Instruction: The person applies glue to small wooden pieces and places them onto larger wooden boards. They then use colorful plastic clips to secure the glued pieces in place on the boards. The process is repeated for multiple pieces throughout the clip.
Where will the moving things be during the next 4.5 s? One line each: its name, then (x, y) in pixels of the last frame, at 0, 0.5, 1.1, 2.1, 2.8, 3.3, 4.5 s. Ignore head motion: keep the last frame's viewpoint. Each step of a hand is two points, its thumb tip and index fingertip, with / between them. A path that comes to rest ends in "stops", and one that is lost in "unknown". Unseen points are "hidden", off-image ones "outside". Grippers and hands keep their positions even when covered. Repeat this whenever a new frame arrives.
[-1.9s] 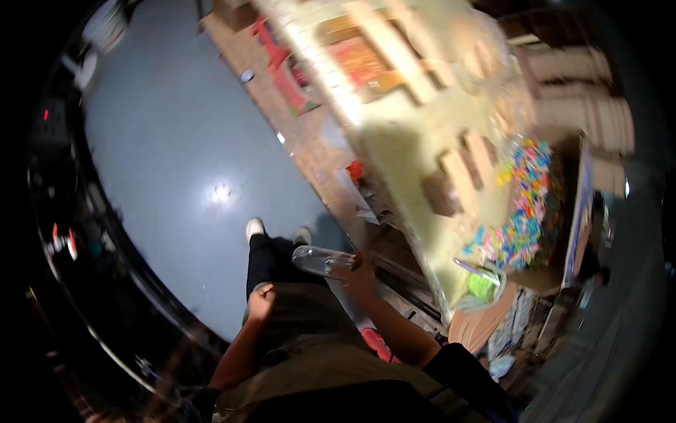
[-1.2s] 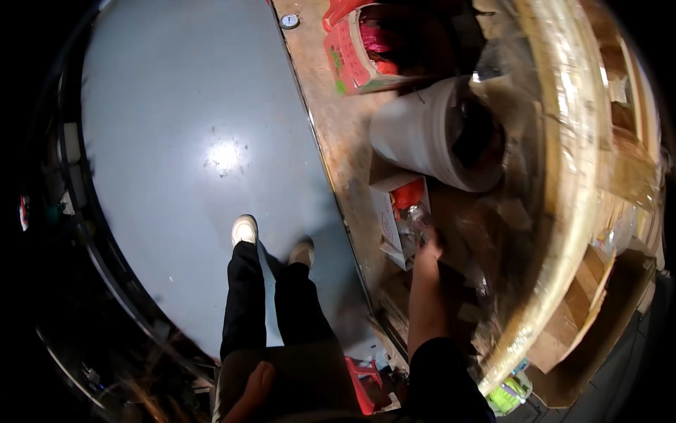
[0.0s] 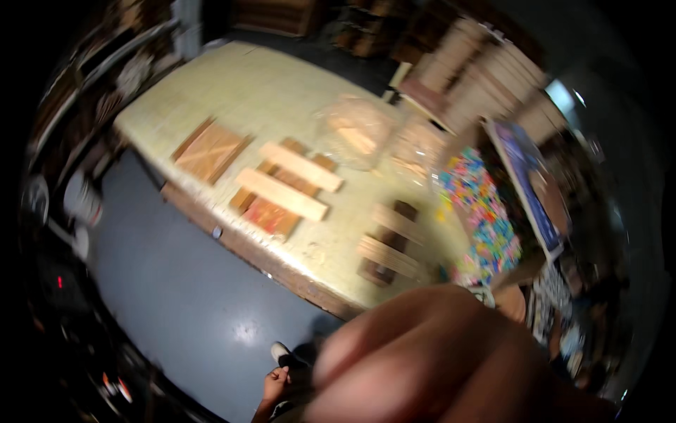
left hand: (286, 368)/(287, 379) (279, 335)/(278, 342) (326, 295)/(321, 305) (313, 288)/(308, 289) (333, 284)/(329, 283) (379, 266)/(391, 252) (260, 199)/(278, 186)
right hand: (318, 385)/(298, 402) outside (560, 392)/(555, 398) (505, 378)/(485, 385) (499, 321)/(483, 307) (474, 306)/(463, 296) (419, 294)/(416, 286)

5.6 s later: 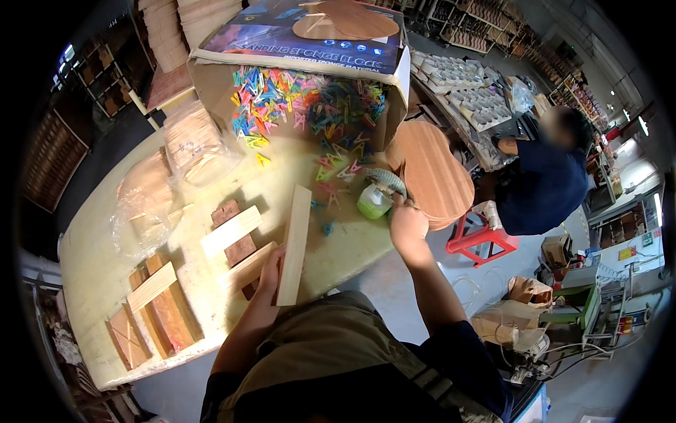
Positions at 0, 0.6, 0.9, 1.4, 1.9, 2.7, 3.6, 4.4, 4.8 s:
bundle of long wooden strips: (295, 245) (315, 236) (323, 234) (322, 233) (311, 250) (309, 245) (289, 254) (278, 257) (261, 248)
white and purple toothbrush: (393, 201) (392, 206) (389, 209) (356, 235) (390, 193) (360, 211) (321, 226) (330, 183) (302, 247)
left hand: (284, 245)/(300, 249) (304, 229)/(322, 236) (313, 225)/(335, 233) (313, 223)/(338, 229) (304, 240)/(325, 244) (299, 236)/(324, 238) (278, 248)/(303, 249) (267, 258)/(297, 259) (250, 243)/(281, 238)
right hand: (398, 206)/(400, 198) (394, 209)/(394, 205) (391, 212)/(391, 213) (373, 245)/(374, 235) (393, 208)/(398, 202) (377, 230)/(379, 221) (346, 223)/(344, 212) (347, 203)/(349, 192) (326, 252)/(320, 242)

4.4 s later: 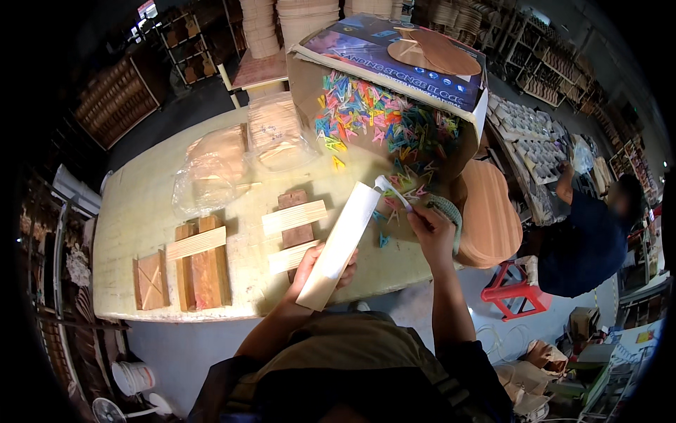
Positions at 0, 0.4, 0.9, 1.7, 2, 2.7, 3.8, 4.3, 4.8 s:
bundle of long wooden strips: (339, 246) (324, 234) (309, 226) (318, 233) (323, 240) (323, 248) (295, 236) (315, 249) (308, 250)
white and purple toothbrush: (399, 197) (359, 247) (324, 279) (362, 220) (357, 233) (363, 204) (309, 297) (358, 202) (362, 205)
left hand: (326, 246)/(353, 254) (313, 229)/(343, 233) (301, 220)/(329, 219) (308, 227)/(339, 230) (314, 238)/(343, 241) (311, 243)/(341, 246) (288, 228)/(318, 225) (303, 246)/(336, 247) (298, 253)/(329, 253)
right hand: (410, 217)/(415, 208) (380, 257)/(377, 247) (355, 271)/(349, 263) (381, 233)/(380, 223) (377, 243)/(374, 234) (377, 230)/(378, 219) (342, 293)/(331, 290) (370, 215)/(371, 206) (379, 218)/(380, 211)

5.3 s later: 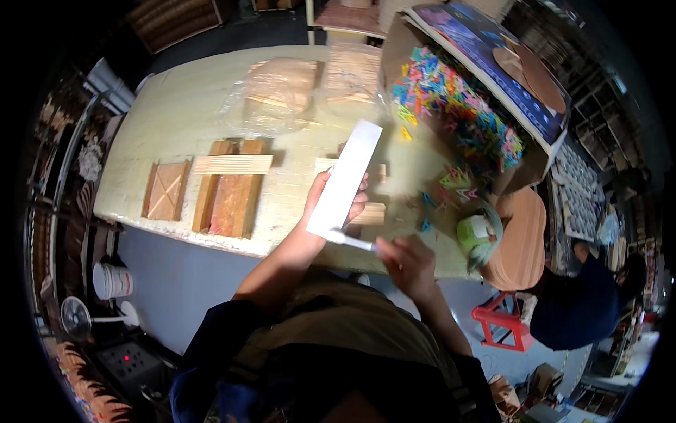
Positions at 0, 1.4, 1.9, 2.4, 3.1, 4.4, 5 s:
bundle of long wooden strips: (344, 180) (167, 175) stops
bundle of long wooden strips: (233, 164) (233, 164) (233, 164) (233, 164) (243, 166) (421, 221) (417, 225)
white and purple toothbrush: (357, 242) (402, 215) (369, 216) (383, 223) (418, 229) (470, 233) (487, 245)
left hand: (334, 172)/(367, 176) (176, 183)/(176, 179) (172, 184)/(176, 182) (166, 191)/(168, 197) (228, 172)/(234, 159) (416, 209)/(435, 227) (410, 218)/(427, 232)
right hand: (384, 250)/(384, 239) (399, 241)/(402, 231) (371, 239)/(373, 231) (382, 244)/(384, 236) (412, 253)/(415, 245) (473, 254)/(474, 249) (489, 256)/(490, 254)

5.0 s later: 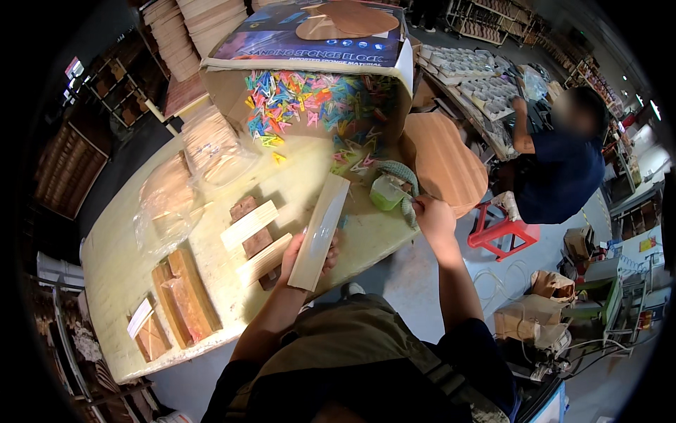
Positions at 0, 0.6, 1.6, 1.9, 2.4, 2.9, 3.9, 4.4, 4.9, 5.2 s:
bundle of long wooden strips: (319, 233) (315, 235) (309, 230) (304, 236) (304, 242) (298, 245) (280, 240) (279, 240) (288, 242) (271, 233)
white and purple toothbrush: (408, 196) (402, 197) (343, 242) (336, 231) (352, 181) (353, 176) (319, 219) (305, 267) (329, 180) (286, 270)
left hand: (309, 232)/(334, 230) (304, 235)/(329, 234) (297, 232)/(324, 229) (290, 237)/(318, 234) (287, 249)/(314, 244) (279, 252)/(310, 244) (266, 242)/(299, 236) (265, 241)/(297, 235) (271, 250)/(302, 246) (253, 237)/(288, 228)
right hand: (416, 203)/(417, 200) (403, 199)/(406, 200) (363, 245)/(356, 237) (357, 232)/(352, 226) (367, 203)/(367, 191) (373, 196)/(374, 185) (344, 233)/(341, 222) (337, 256)/(329, 247) (348, 199)/(349, 187) (315, 267)/(306, 261)

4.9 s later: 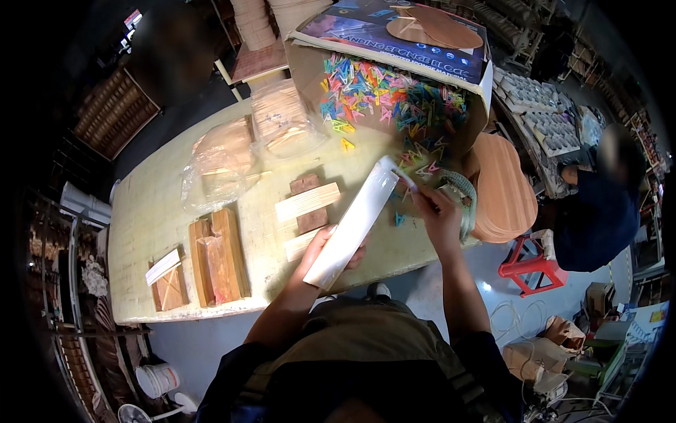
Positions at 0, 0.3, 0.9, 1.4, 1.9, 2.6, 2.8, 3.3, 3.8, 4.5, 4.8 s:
bundle of long wooden strips: (352, 225) (335, 213) (332, 213) (318, 212) (315, 212) (330, 219) (331, 221) (339, 226) (336, 225) (278, 214) (187, 269)
white and purple toothbrush: (404, 176) (343, 252) (347, 232) (341, 265) (339, 277) (353, 236) (356, 242) (379, 209) (394, 172) (339, 246) (396, 215)
left hand: (334, 229)/(363, 233) (316, 213)/(352, 213) (314, 210)/(347, 206) (306, 207)/(337, 202) (302, 206)/(334, 199) (316, 217)/(348, 215) (315, 220)/(349, 218) (323, 229)/(356, 233) (317, 229)/(351, 228) (263, 218)/(290, 203) (182, 282)/(187, 260)
right hand: (417, 199)/(421, 187) (372, 256)/(366, 248) (368, 250)/(362, 242) (369, 267)/(365, 261) (369, 275)/(363, 269) (377, 244)/(375, 236) (377, 249)/(376, 238) (389, 216)/(389, 206) (409, 192)/(412, 180) (365, 257)/(360, 246) (398, 234)/(397, 224)

